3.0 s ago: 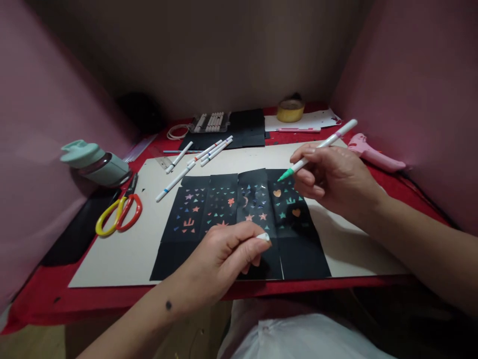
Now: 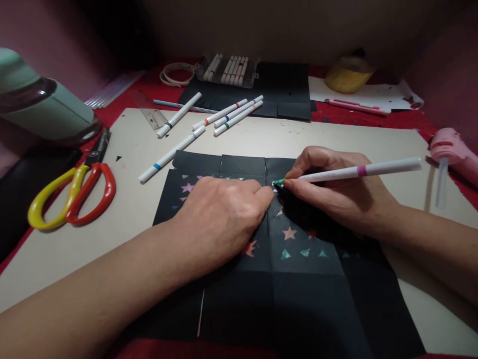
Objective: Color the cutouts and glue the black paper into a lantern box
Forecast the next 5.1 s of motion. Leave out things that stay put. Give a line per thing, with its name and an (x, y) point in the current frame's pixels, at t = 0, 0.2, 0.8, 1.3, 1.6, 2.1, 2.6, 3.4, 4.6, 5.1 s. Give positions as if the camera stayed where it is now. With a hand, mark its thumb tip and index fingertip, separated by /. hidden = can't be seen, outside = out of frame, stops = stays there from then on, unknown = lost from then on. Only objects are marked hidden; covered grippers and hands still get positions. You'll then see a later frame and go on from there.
white marker with green tip and purple band: (344, 174) (344, 172) (347, 173) (347, 173) (351, 174) (349, 174) (348, 172) (356, 173) (353, 178) (353, 179)
left hand: (260, 202)/(257, 205) (258, 205)/(256, 207) (255, 203)/(256, 209) (254, 202)/(256, 208) (252, 208)/(255, 210) stops

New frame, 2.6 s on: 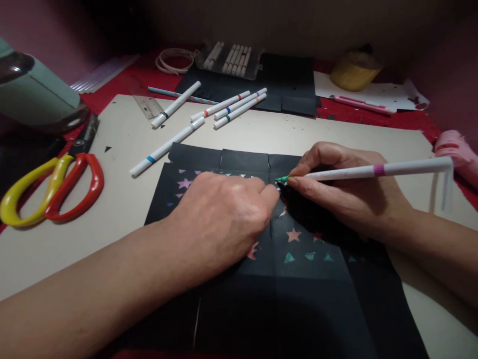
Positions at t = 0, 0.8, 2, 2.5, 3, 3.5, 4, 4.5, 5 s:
white marker with green tip and purple band: (361, 172) (369, 173) (366, 178) (366, 179) (366, 180) (367, 179) stops

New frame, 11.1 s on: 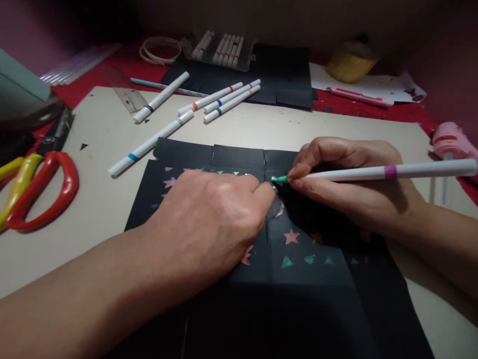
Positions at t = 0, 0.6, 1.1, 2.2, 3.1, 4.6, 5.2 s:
white marker with green tip and purple band: (373, 174) (374, 165) (381, 160) (427, 132) (364, 161) (442, 96) outside
left hand: (250, 207)/(255, 206) (248, 207)/(256, 205) (252, 205)/(255, 207) (258, 205)/(272, 188) (256, 207)/(269, 194) unknown
right hand: (294, 183)/(303, 187) (293, 181)/(303, 185) (298, 176)/(311, 178) (320, 158)/(337, 156) (297, 178)/(305, 178) (350, 97)/(383, 103) (368, 105)/(405, 102)

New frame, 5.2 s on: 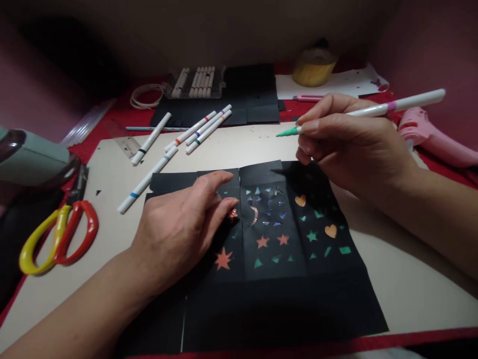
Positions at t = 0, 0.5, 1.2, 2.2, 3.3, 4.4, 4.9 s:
white marker with green tip and purple band: (363, 114) (357, 117) (325, 158) (305, 180) stops
left hand: (229, 199)/(234, 180) (225, 195)/(228, 181) (233, 209)/(236, 210) (236, 215)/(240, 214) stops
right hand: (299, 129)/(319, 128) (298, 134)/(318, 131) (267, 183)/(277, 185) (260, 195)/(265, 198) stops

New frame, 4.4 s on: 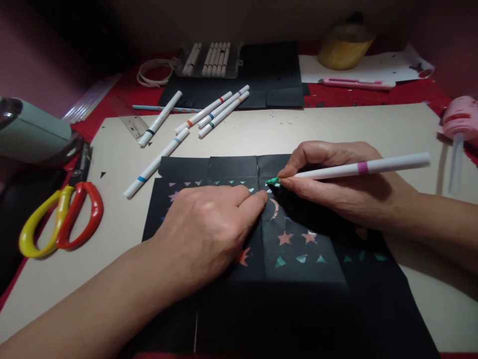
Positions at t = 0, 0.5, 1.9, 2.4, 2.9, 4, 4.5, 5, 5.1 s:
white marker with green tip and purple band: (347, 171) (350, 171) (350, 173) (352, 168) (353, 167) (391, 144) (420, 115) (429, 113) (432, 114)
left hand: (256, 209)/(257, 207) (255, 207)/(257, 209) (253, 208)/(257, 207) (254, 210)/(258, 206) (254, 210)/(257, 210) (257, 208)/(256, 209) (242, 175)/(241, 167) (245, 171)/(250, 175) (244, 172)/(249, 172)
right hand: (284, 183)/(287, 186) (286, 184)/(290, 189) (284, 186)/(291, 192) (287, 186)/(293, 191) (288, 184)/(293, 188) (300, 163)/(313, 167) (324, 134)/(346, 134) (322, 135)/(344, 136) (319, 138)/(338, 140)

